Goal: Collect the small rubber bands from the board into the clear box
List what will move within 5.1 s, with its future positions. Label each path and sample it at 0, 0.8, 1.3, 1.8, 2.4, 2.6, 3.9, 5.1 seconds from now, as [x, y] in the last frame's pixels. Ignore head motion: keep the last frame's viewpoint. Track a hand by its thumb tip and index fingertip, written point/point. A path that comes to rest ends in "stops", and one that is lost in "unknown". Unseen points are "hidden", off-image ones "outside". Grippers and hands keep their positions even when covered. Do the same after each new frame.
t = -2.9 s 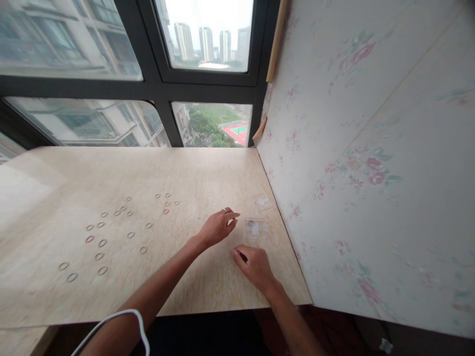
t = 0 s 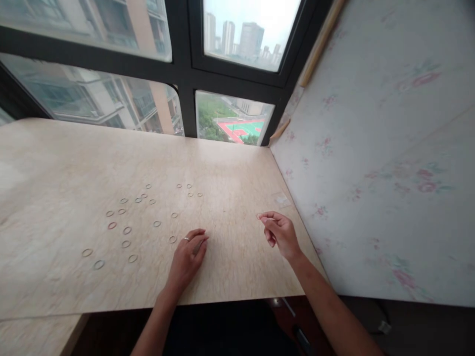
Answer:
pinkish red rubber band: [260, 218] [275, 219] hidden hidden hidden hidden hidden hidden
red rubber band: [112, 225] [112, 225] [112, 225] [111, 229] [128, 213] [168, 205] hidden hidden
left hand: [204, 241]/[208, 239] [204, 239]/[208, 236] [168, 236]/[172, 233] [110, 229]/[114, 230] [127, 214]/[131, 214] [166, 206]/[169, 205] [240, 222]/[242, 222] [200, 252]/[199, 257]
right hand: [262, 217]/[259, 219] [274, 231]/[268, 228] [261, 244]/[257, 241] [260, 247]/[256, 243] [259, 247]/[254, 243] [259, 246]/[253, 243] [259, 245]/[252, 244] [128, 236]/[132, 235]

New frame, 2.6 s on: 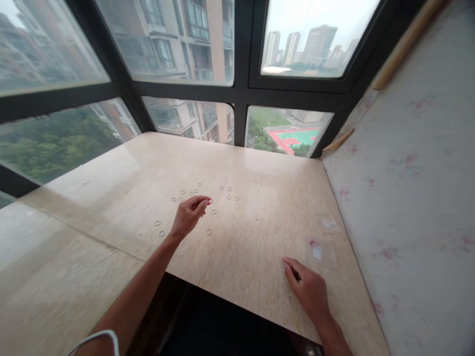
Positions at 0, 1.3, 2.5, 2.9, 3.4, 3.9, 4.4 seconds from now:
dark purple rubber band: [181, 214] [181, 214] [182, 216] [182, 211] [246, 219] [328, 238] hidden
left hand: [209, 201]/[211, 201] [271, 233]/[273, 234] [228, 248]/[226, 253] [230, 247]/[231, 252] [232, 241]/[236, 242] [234, 239]/[237, 239] [234, 238]/[237, 238]
right hand: [288, 265]/[282, 260] [289, 264]/[281, 260] [181, 218]/[184, 218] [180, 211]/[182, 214] [245, 220]/[245, 219] [328, 239]/[324, 234] [326, 249]/[322, 239]

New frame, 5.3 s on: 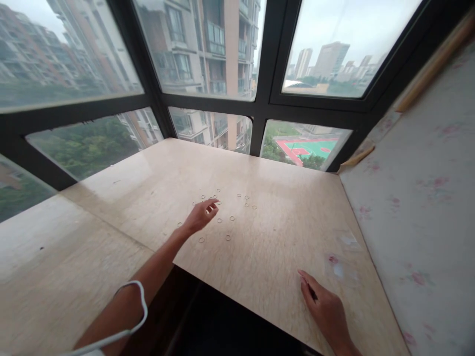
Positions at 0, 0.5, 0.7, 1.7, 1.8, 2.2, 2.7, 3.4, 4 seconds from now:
dark olive rubber band: [211, 198] [211, 198] [211, 198] [238, 196] [253, 202] [335, 243] [346, 250] hidden hidden
left hand: [220, 213]/[223, 206] [205, 201]/[207, 200] [209, 199]/[206, 201] [238, 196]/[239, 198] [253, 200]/[254, 202] [335, 242]/[337, 245] [346, 254]/[349, 253] [255, 243]/[259, 242] [253, 243]/[257, 244]
right hand: [304, 282]/[298, 271] [304, 281]/[298, 270] [304, 280]/[298, 270] [304, 277]/[296, 268] [304, 277]/[296, 268] [305, 279]/[296, 267] [305, 279]/[297, 277] [289, 256]/[283, 250] [222, 221]/[221, 217]

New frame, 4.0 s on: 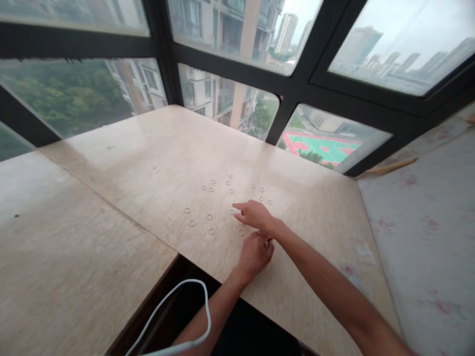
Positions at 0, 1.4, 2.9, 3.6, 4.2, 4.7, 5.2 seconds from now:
dark green rubber band: [232, 213] [252, 209] [373, 276] hidden hidden hidden hidden
small green rubber band: [262, 189] [262, 189] [262, 189] [262, 189] [262, 189] [264, 188] [309, 201]
left hand: [269, 243]/[273, 244] [268, 241]/[273, 239] [273, 243]/[272, 240] [270, 247]/[275, 247] [265, 190]/[263, 188] [265, 187]/[262, 191] [314, 201]/[310, 203]
right hand: [237, 214]/[235, 208] [252, 210]/[253, 210] [382, 281]/[371, 273] [291, 267]/[286, 260] [288, 269]/[282, 263] [289, 268]/[284, 260] [289, 268]/[284, 264]

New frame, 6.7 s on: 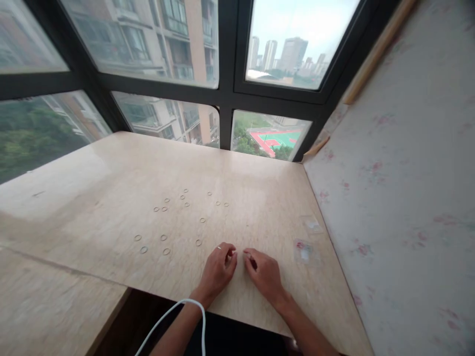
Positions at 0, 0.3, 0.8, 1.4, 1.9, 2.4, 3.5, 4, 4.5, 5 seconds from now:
green rubber band: [187, 205] [187, 205] [186, 206] [197, 212] [228, 222] [307, 243] hidden hidden hidden hidden
teal green rubber band: [166, 200] [166, 200] [166, 200] [166, 200] [166, 200] [166, 200] [166, 200] [166, 199] [165, 199] [183, 194]
left hand: [235, 253]/[236, 252] [236, 257]/[229, 273] [234, 255]/[228, 270] [231, 252]/[224, 266] [232, 249]/[222, 263] [232, 249]/[221, 262] [232, 252]/[219, 262] [168, 202]/[168, 202] [164, 202]/[165, 205] [183, 197]/[186, 198]
right hand: [248, 256]/[243, 253] [226, 226]/[224, 223] [187, 208]/[191, 207] [198, 211]/[199, 211] [229, 223]/[229, 224] [306, 243]/[305, 243] [273, 267]/[268, 262] stops

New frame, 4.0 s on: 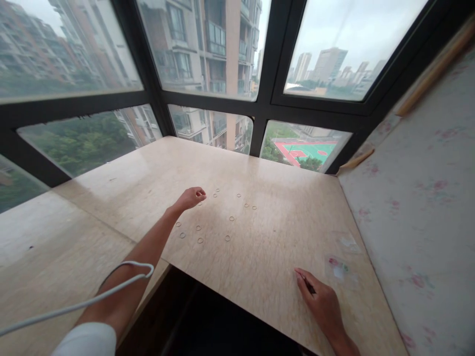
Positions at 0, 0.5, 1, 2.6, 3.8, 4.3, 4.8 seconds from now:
teal green rubber band: [202, 195] [201, 194] [219, 191] hidden hidden hidden hidden
blue rubber band: [182, 235] [182, 235] [182, 235] [182, 235] [183, 235] [182, 232] [201, 233]
left hand: [206, 196]/[205, 197] [201, 197]/[201, 200] [219, 194]/[220, 195] [287, 244]/[294, 241] [252, 253]/[256, 248] unknown
right hand: [300, 277]/[294, 271] [299, 276]/[293, 271] [298, 275]/[292, 270] [305, 273]/[297, 267] [186, 234]/[190, 238] [186, 233]/[188, 235] [201, 234]/[202, 230]

